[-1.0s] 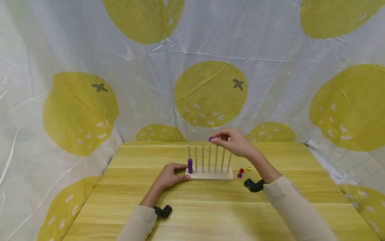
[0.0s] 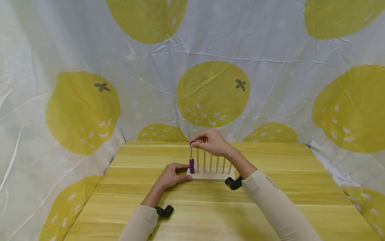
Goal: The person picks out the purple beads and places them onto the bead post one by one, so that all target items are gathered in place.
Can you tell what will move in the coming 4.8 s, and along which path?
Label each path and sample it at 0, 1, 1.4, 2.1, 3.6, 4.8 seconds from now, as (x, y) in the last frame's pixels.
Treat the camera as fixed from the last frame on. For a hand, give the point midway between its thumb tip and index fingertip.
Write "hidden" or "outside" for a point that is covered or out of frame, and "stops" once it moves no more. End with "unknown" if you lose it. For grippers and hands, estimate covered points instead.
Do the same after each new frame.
purple bead: (192, 143) (192, 158) stops
right hand: (187, 145) (186, 146) (188, 145) (209, 143) (243, 171) (238, 178)

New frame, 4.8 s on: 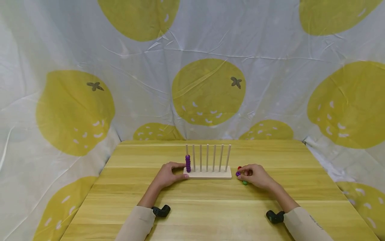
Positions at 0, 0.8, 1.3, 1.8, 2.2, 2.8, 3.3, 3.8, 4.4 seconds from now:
purple bead: (238, 174) (242, 165) (243, 157) (240, 149) (235, 142) (222, 138) (211, 137) (196, 139) (187, 142)
right hand: (234, 176) (239, 168) (240, 160) (236, 152) (232, 145) (219, 141) (207, 140) (193, 142) (183, 144)

